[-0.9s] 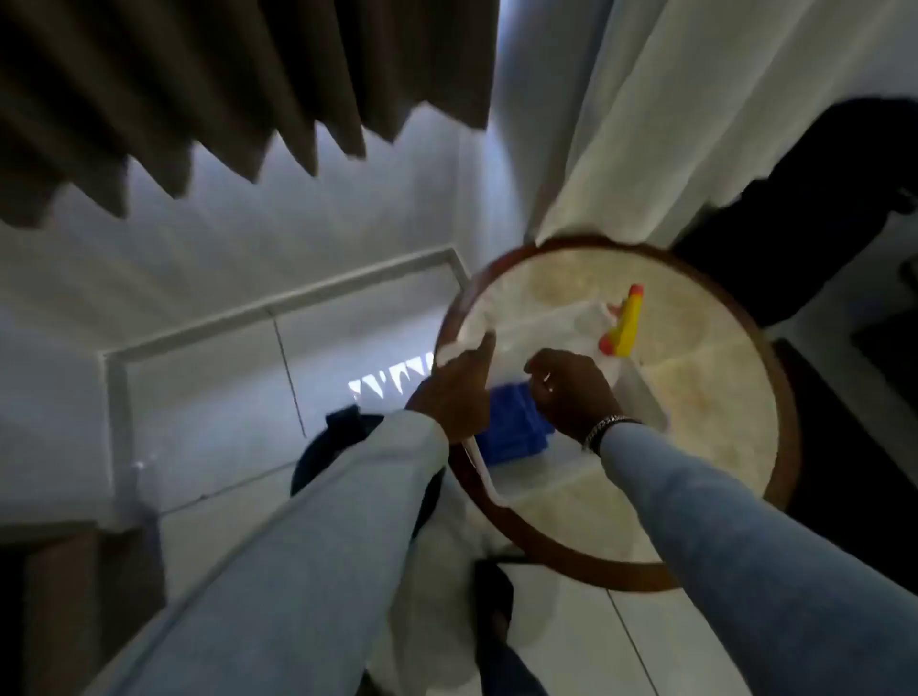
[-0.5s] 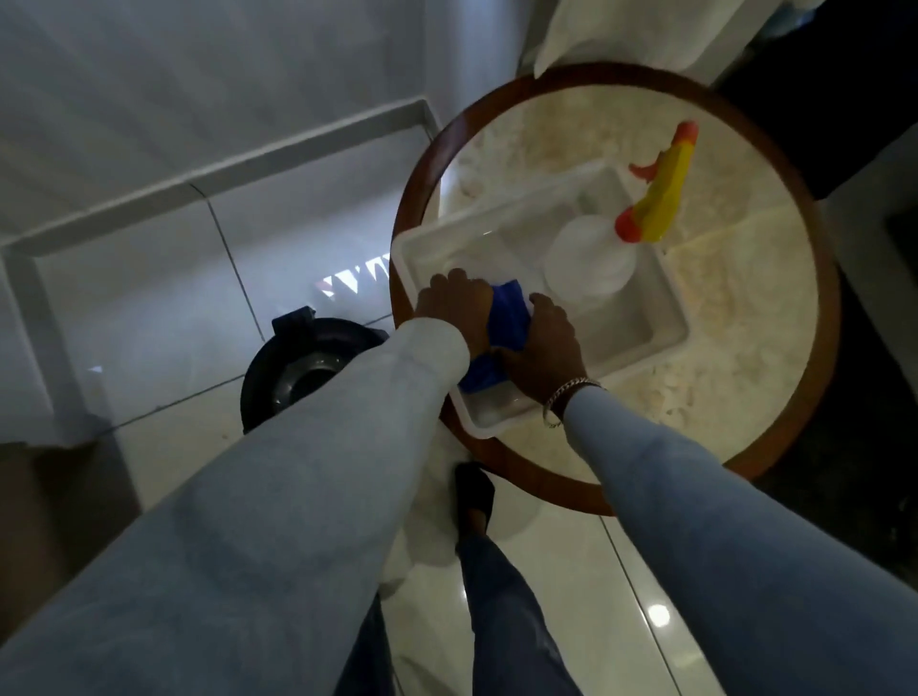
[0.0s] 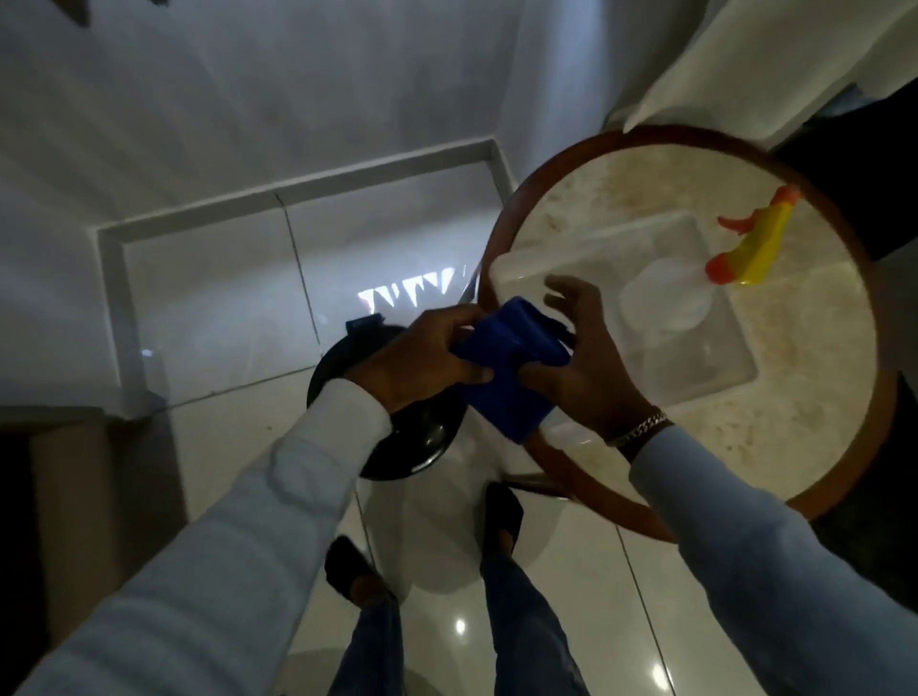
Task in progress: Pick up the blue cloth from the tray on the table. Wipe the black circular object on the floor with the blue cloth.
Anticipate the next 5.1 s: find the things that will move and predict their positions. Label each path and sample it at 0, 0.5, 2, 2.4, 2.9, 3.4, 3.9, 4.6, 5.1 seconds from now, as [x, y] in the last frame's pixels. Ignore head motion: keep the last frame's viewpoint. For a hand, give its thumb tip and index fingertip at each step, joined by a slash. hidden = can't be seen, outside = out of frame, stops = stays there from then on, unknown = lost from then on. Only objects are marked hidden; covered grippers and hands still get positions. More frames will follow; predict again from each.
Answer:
blue cloth: [512, 364] [406, 350] [389, 366] [400, 379] [397, 390] [384, 404] [362, 400] [343, 391] [351, 393]
left hand: [494, 375]/[504, 337] [377, 437]/[342, 370] [380, 447]/[350, 369] [379, 447]/[350, 369] [380, 446]/[351, 370] [379, 449]/[344, 369] [378, 448]/[340, 367] [363, 402]/[337, 362] [368, 398]/[336, 372]
right hand: [518, 371]/[541, 295] [403, 352]/[412, 339] [365, 381]/[375, 350] [373, 391]/[389, 361] [369, 408]/[381, 375] [368, 426]/[370, 393] [378, 392]/[376, 366] [395, 370]/[391, 344] [394, 371]/[392, 343]

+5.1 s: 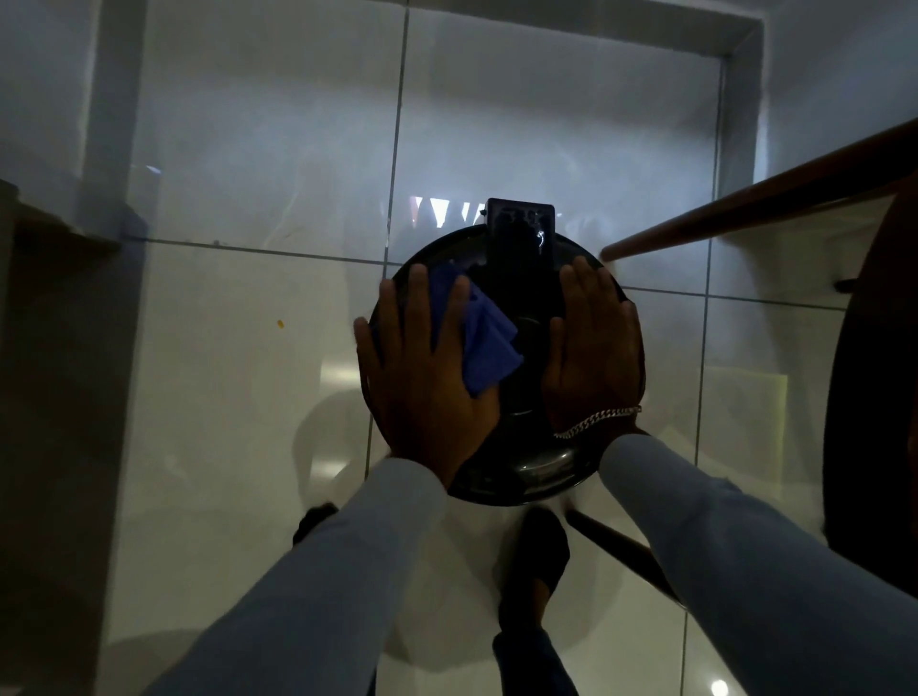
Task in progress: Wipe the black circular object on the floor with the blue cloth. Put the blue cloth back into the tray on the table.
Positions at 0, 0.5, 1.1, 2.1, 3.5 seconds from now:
blue cloth: [468, 330] [479, 361] [462, 394] [430, 316] outside
left hand: [495, 352]/[455, 282] [514, 384]/[490, 321] [495, 412]/[447, 357] [445, 332]/[394, 280] unknown
right hand: [555, 320]/[571, 270] [557, 318]/[573, 269] [559, 319]/[575, 268] [559, 318]/[579, 268] outside

